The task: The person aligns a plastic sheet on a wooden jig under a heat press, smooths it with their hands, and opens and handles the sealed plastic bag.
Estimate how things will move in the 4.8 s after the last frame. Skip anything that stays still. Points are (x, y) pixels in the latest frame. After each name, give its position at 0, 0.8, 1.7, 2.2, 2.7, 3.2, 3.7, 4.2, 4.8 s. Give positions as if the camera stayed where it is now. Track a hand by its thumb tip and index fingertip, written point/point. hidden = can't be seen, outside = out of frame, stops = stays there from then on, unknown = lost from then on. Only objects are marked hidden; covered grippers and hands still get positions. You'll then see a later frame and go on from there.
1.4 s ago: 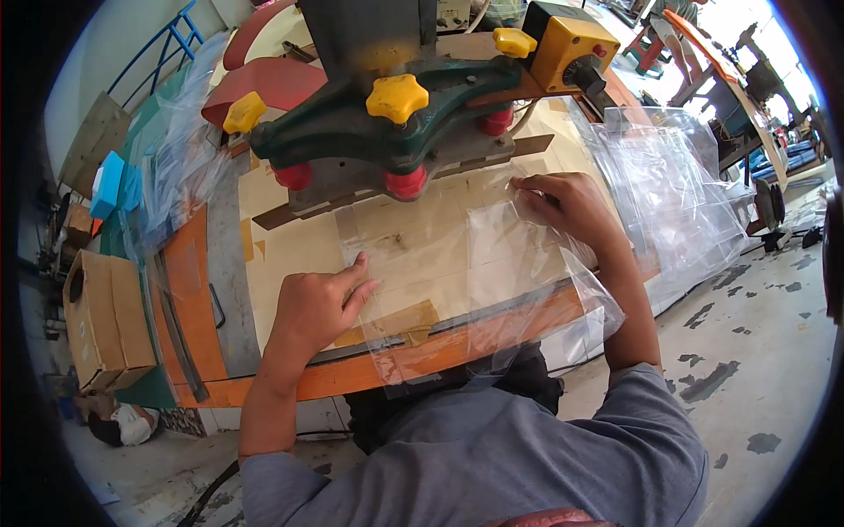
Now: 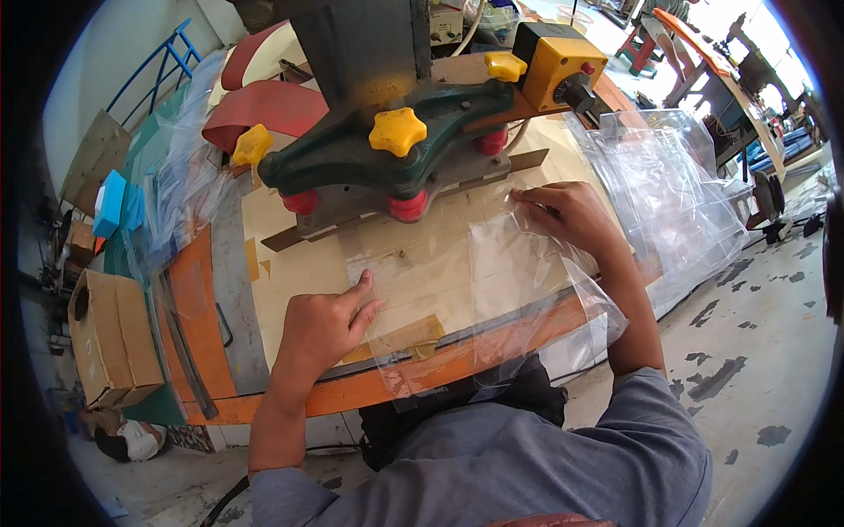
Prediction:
left hand: (375, 308)/(369, 277) (375, 306)/(368, 278) (375, 302)/(368, 276) (364, 289)/(337, 257) (365, 287)/(347, 266) (365, 283)/(350, 296) (366, 284)/(350, 298) (368, 289)/(350, 303) (362, 278)/(358, 283)
right hand: (530, 207)/(520, 196) (528, 208)/(520, 197) (526, 203)/(522, 193) (524, 196)/(534, 182) (527, 199)/(530, 186) (527, 199)/(528, 190) (528, 202)/(517, 180) (537, 210)/(527, 199) (547, 200)/(539, 184)

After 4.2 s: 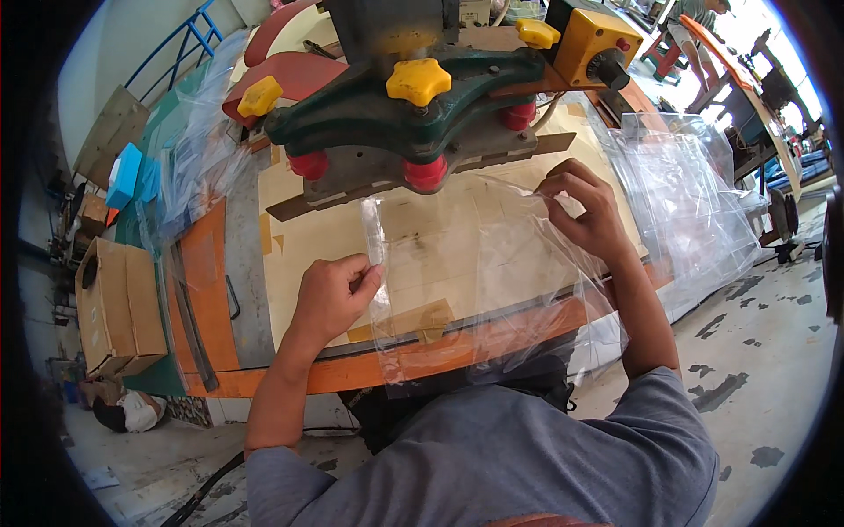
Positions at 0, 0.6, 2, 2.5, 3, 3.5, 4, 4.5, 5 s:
clear plastic bag: (483, 283) (485, 285) (478, 276) (464, 284) stops
left hand: (380, 269)/(361, 283) (375, 258)/(370, 263) (364, 277)/(356, 285) (317, 286)/(321, 287) (305, 274)/(311, 275) (300, 268)/(310, 268) (307, 262)/(303, 276) (303, 274)/(313, 274) (311, 283)/(329, 278)
right hand: (554, 203)/(545, 191) (565, 193)/(557, 177) (573, 178)/(570, 191) (569, 185)/(570, 207) (564, 191)/(570, 213) (562, 189)/(567, 211) (561, 186)/(564, 206) (561, 189)/(556, 192) (565, 184)/(564, 202)

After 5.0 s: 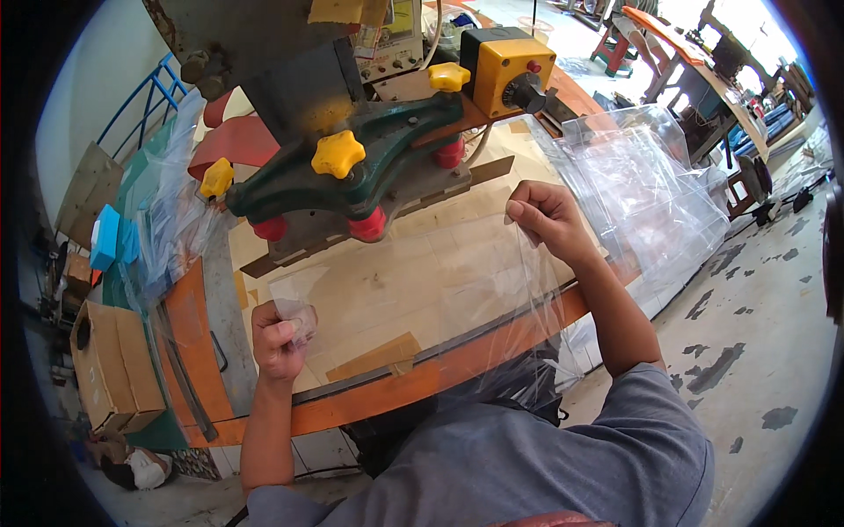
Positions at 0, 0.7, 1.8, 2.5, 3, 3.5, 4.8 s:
clear plastic bag: (419, 316) (421, 328) (471, 370) (459, 364) (356, 320) (369, 323) (513, 327)
left hand: (287, 331)/(302, 324) (279, 355)/(307, 312) (373, 415)/(429, 387) (297, 424)/(416, 270) (198, 418)/(191, 281) (190, 404)/(197, 290) (287, 349)/(484, 328)
right hand: (510, 205)/(513, 221) (509, 212)/(511, 226) (433, 224)/(451, 239) (532, 207)/(491, 221) (564, 296)/(543, 292) (541, 283)/(540, 286) (655, 218)/(645, 221)

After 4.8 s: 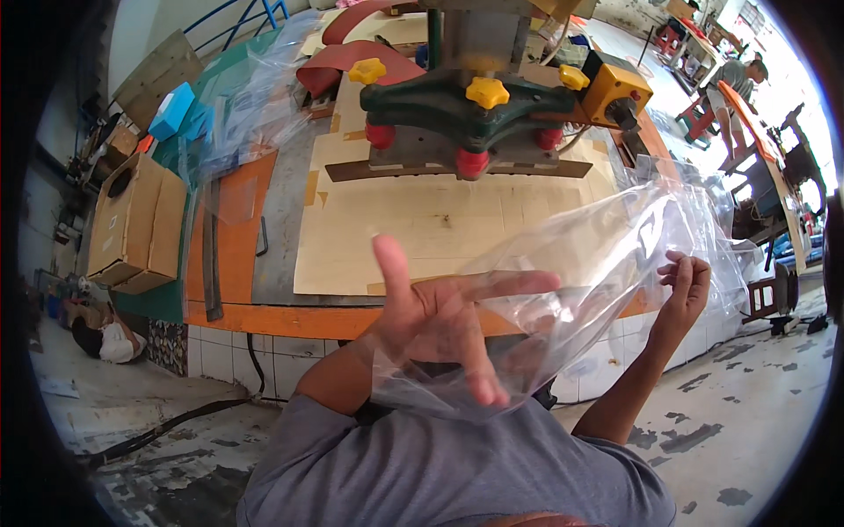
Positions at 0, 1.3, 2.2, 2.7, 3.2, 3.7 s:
clear plastic bag: (554, 296) (627, 293) (494, 241) (579, 271) (659, 298) (634, 299)
left hand: (363, 236)/(541, 275) (424, 286)/(475, 298) (412, 277)/(431, 287) (616, 290)/(628, 268) (682, 325)/(705, 280) (655, 251)/(656, 218)
right hand: (688, 259)/(679, 260) (761, 266)/(769, 271) (706, 236)/(714, 220) (652, 326)/(681, 241) (699, 330)/(736, 237) (708, 248)/(724, 220)

